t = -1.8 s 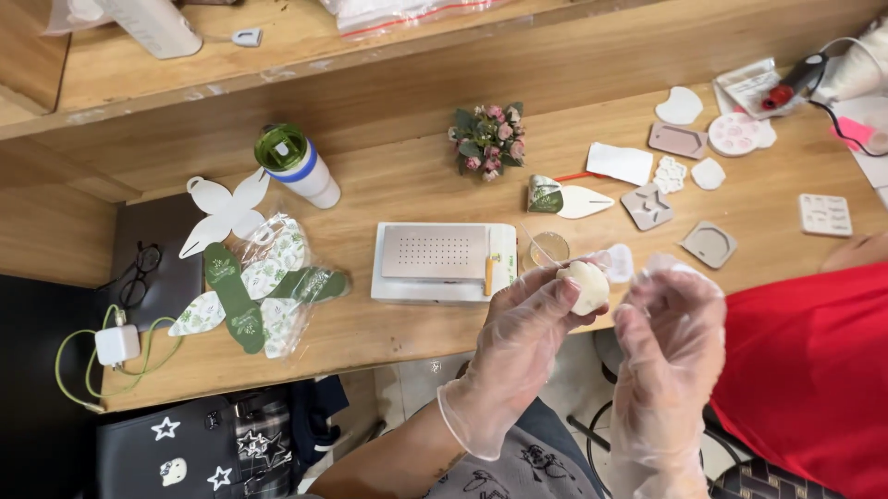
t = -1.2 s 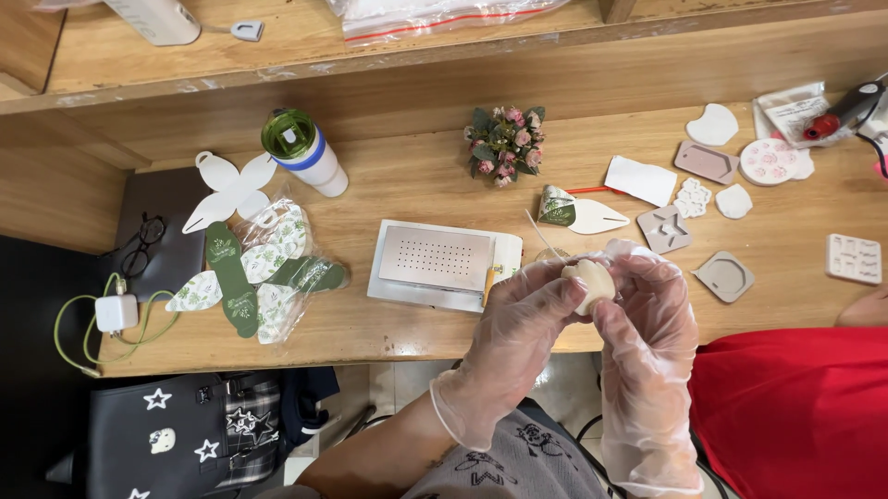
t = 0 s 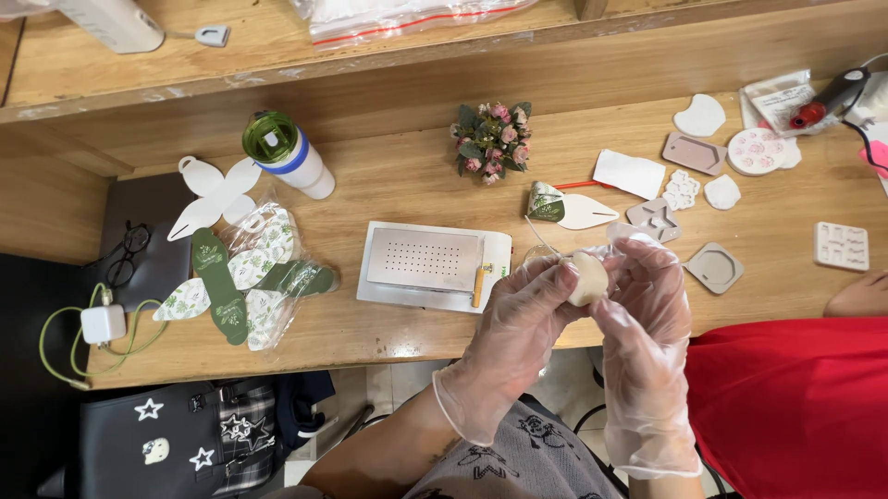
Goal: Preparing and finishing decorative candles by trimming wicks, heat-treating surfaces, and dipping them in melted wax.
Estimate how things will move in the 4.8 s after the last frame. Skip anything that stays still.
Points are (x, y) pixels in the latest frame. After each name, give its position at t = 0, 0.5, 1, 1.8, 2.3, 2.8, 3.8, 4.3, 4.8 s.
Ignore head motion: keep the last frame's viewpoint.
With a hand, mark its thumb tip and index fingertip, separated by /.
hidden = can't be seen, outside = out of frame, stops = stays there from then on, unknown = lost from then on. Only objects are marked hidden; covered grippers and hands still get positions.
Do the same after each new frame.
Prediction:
small white candle with wick: (586, 277) (467, 253) (423, 238) (386, 252) (416, 243) (447, 226) (443, 272) (539, 237) (549, 229)
black heat gun with red nozzle: (832, 97) (832, 97) (832, 97) (832, 97) (832, 97) (832, 97) (795, 123) (777, 135) (685, 208)
left hand: (565, 276)/(586, 266) (451, 247)/(467, 237) (407, 228)/(424, 222) (377, 256)/(390, 238) (405, 245)/(424, 227) (437, 226)/(453, 213) (437, 276)/(450, 257) (532, 234)/(540, 228) (542, 223)/(548, 219)

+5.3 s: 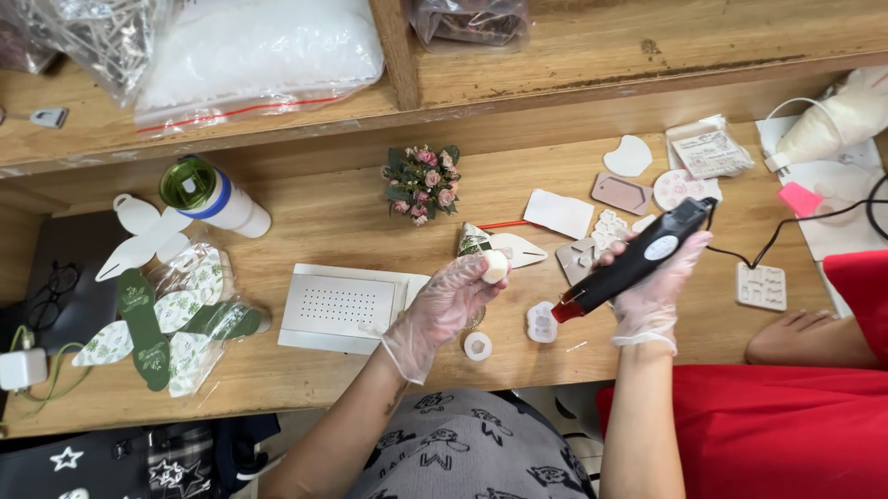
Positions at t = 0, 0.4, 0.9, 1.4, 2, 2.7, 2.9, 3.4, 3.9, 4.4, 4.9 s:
small white candle with wick: (493, 266) (514, 253) (495, 236) (491, 235) (494, 235) (492, 242) (500, 244) (498, 243) (486, 247) (475, 254) (463, 257)
black heat gun with red nozzle: (635, 259) (667, 238) (660, 225) (646, 226) (641, 227) (677, 239) (665, 238) (658, 231) (662, 236) (665, 251) (671, 238)
left hand: (486, 259)/(495, 253) (501, 249)/(518, 249) (494, 228)/(491, 226) (489, 229)/(486, 224) (491, 229)/(488, 223) (474, 239)/(500, 234) (483, 243)/(506, 237) (483, 241)/(500, 238) (474, 244)/(488, 243) (463, 251)/(475, 248) (452, 250)/(463, 252)
right hand: (713, 232)/(639, 237) (744, 226)/(679, 215) (665, 216)/(665, 218) (641, 231)/(661, 210) (636, 232)/(657, 211) (713, 214)/(690, 221) (732, 228)/(679, 218) (739, 221)/(677, 214) (735, 223)/(674, 220) (732, 235)/(674, 230) (689, 224)/(681, 230)

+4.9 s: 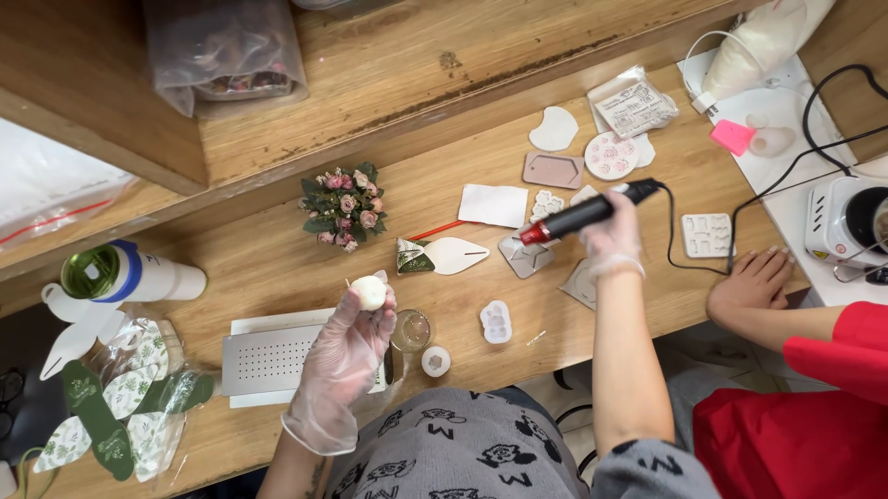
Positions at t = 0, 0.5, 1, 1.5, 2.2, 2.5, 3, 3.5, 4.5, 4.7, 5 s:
small white candle with wick: (368, 292) (370, 291) (393, 277) (409, 311) outside outside (348, 432) (419, 348) (620, 291) (642, 298) (646, 290)
black heat gun with red nozzle: (588, 212) (533, 184) (524, 180) stops
left hand: (351, 291)/(369, 286) (348, 296)/(380, 272) (369, 277)/(403, 260) (375, 318)/(423, 301) outside outside/(351, 449) (347, 481)/(348, 393) (405, 368)/(425, 319) (621, 304)/(620, 276) (646, 308)/(644, 281) (648, 298)/(647, 272)
right hand: (611, 187)/(608, 193) (542, 167)/(541, 181) (568, 195)/(560, 199) (651, 300)/(638, 292) (631, 400)/(626, 379) outside (518, 485)/(527, 456) (831, 412)/(829, 403) outside outside outside

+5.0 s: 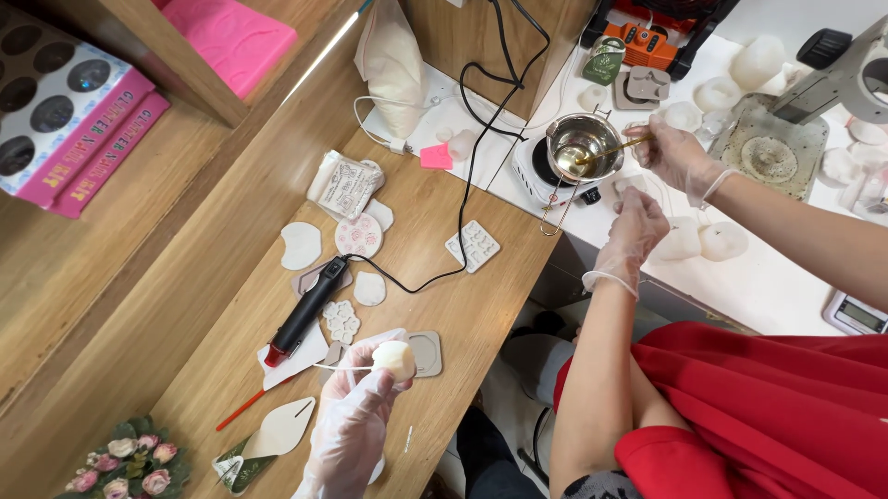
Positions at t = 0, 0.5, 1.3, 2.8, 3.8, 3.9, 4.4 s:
small white candle with wick: (394, 362) (377, 353) (450, 275) (559, 128) (563, 123) stops
long gold spoon: (610, 150) (610, 150) (590, 140) (640, 109) (623, 102) stops
left hand: (389, 376)/(395, 341) (370, 368)/(373, 339) (444, 280)/(450, 266) (548, 121)/(559, 129) (548, 117)/(563, 126) stops
right hand: (633, 189)/(627, 192) (632, 192)/(633, 191) (630, 128)/(628, 128) (698, 121)/(699, 114) (686, 105)/(688, 101) (688, 104)/(691, 99) (685, 98)/(684, 95)

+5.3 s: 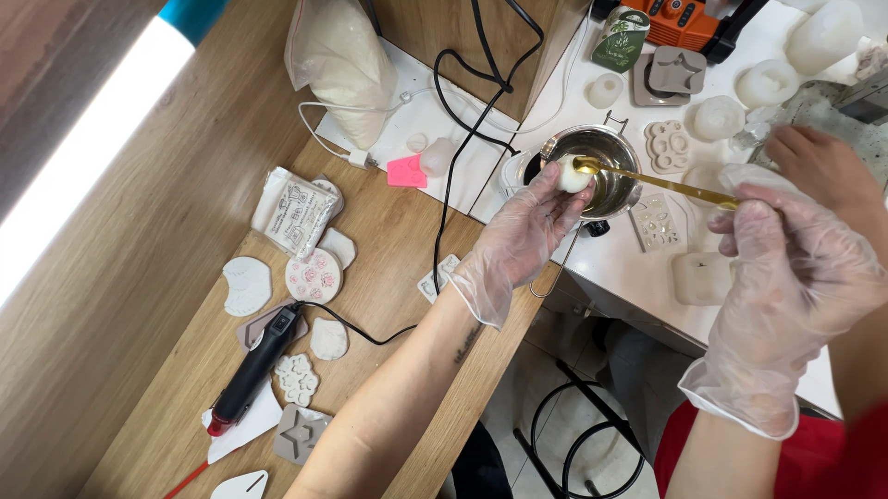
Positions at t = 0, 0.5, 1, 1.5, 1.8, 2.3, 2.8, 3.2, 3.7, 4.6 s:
small white candle with wick: (574, 173) (575, 173) (578, 180) (578, 180) (578, 178) (576, 178) (573, 176) (565, 190) (550, 211) (421, 323)
long gold spoon: (658, 182) (670, 174) (676, 188) (671, 188) (671, 190) (671, 191) (674, 191) (683, 176) (636, 187) (607, 195)
left hand: (553, 170)/(576, 172) (550, 165)/(581, 170) (555, 170)/(585, 173) (555, 170)/(583, 175) (555, 171)/(581, 175) (553, 171)/(578, 172) (552, 170)/(577, 170) (544, 184)/(570, 185) (531, 207)/(555, 208) (384, 327)/(436, 313)
right hand: (750, 203)/(751, 194) (769, 204)/(770, 190) (789, 208)/(795, 202) (781, 208)/(783, 200) (776, 210)/(781, 202) (785, 212)/(794, 203) (786, 214)/(796, 208) (750, 198)/(753, 185) (682, 199)/(683, 190) (680, 188)/(680, 181)

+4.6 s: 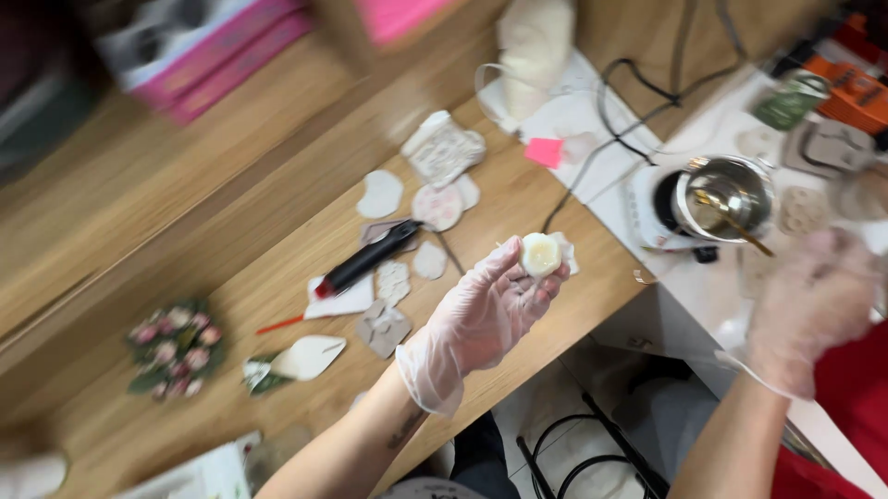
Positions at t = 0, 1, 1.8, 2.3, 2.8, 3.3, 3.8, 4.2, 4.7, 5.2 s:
small white candle with wick: (541, 255) outside outside outside outside outside outside outside outside outside
left hand: (513, 243)/(553, 255) outside outside outside outside outside outside outside outside outside
right hand: (820, 240)/(820, 235) outside outside outside outside outside outside outside outside outside

